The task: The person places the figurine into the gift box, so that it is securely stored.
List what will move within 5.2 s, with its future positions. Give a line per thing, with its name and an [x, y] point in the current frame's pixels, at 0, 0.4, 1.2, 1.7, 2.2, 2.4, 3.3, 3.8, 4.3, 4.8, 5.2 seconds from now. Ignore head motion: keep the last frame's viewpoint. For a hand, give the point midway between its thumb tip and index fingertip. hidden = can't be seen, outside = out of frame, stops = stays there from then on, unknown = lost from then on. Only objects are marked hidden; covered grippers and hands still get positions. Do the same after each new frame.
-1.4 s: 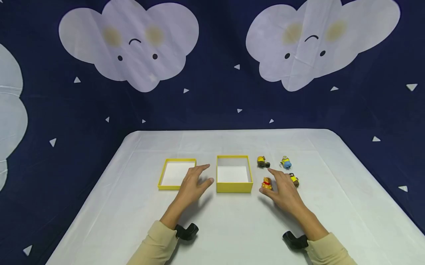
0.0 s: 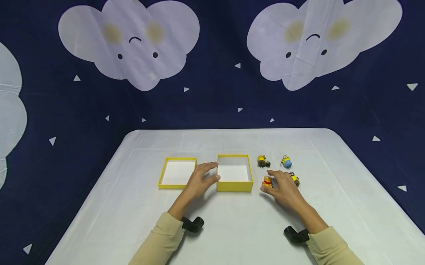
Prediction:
Winnie the Pooh figurine in red shirt: [267, 183] [267, 183] [267, 182] [267, 182] [267, 179] [266, 176] [258, 171] [251, 171] [244, 170] [237, 169] [232, 169]
right hand: [266, 180] [266, 180] [267, 181] [267, 182] [267, 179] [267, 176] [258, 171] [250, 170] [243, 170] [236, 169] [231, 168]

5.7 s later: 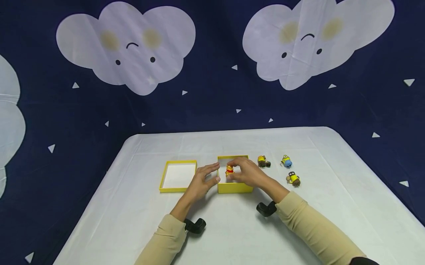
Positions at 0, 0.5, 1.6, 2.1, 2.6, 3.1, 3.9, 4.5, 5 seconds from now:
Winnie the Pooh figurine in red shirt: [229, 172] [228, 173] [225, 177] [224, 177] [224, 178] stops
right hand: [227, 171] [226, 173] [223, 178] [222, 179] [222, 179] [224, 179] [225, 180] [227, 177] [233, 171]

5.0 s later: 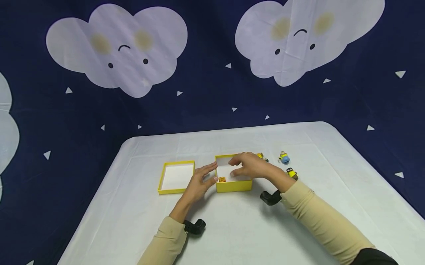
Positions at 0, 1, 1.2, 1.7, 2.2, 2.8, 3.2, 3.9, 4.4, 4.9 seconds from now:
right hand: [231, 170] [249, 163] [253, 164] [263, 165] [272, 164] [283, 168] [287, 170] [291, 174] stops

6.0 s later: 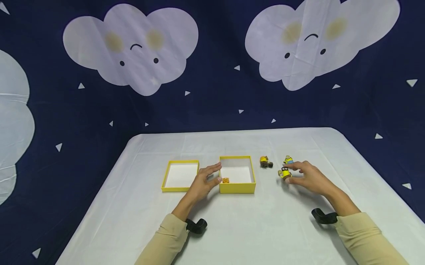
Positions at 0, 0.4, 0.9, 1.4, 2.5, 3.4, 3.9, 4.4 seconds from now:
yellow minion figurine with black goggles: [286, 174] [276, 170] [264, 169] [253, 169] [244, 173] [242, 176] stops
right hand: [286, 173] [276, 170] [264, 169] [253, 167] [244, 173] [241, 177] [242, 179] [243, 180]

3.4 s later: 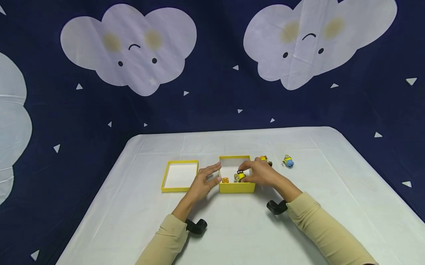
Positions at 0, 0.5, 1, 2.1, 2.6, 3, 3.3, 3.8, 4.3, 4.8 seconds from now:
right hand: [240, 177] [242, 179] [242, 180] [241, 180] [240, 180] [239, 176] [241, 170] [248, 160] [258, 156] [262, 156]

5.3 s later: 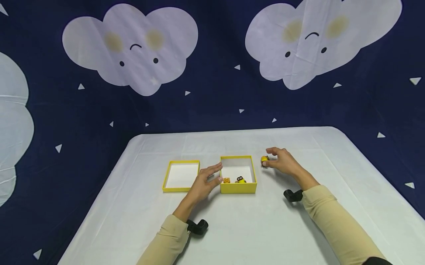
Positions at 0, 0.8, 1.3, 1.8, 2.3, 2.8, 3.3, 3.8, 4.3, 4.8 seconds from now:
yellow and dark brown minion figurine: [265, 160] [265, 161] [264, 161] [264, 161] [260, 156] [251, 156] [242, 158] [233, 160] [229, 162] [228, 165]
right hand: [266, 157] [265, 160] [265, 161] [264, 160] [260, 156] [252, 156] [242, 159] [233, 161] [228, 163] [227, 165]

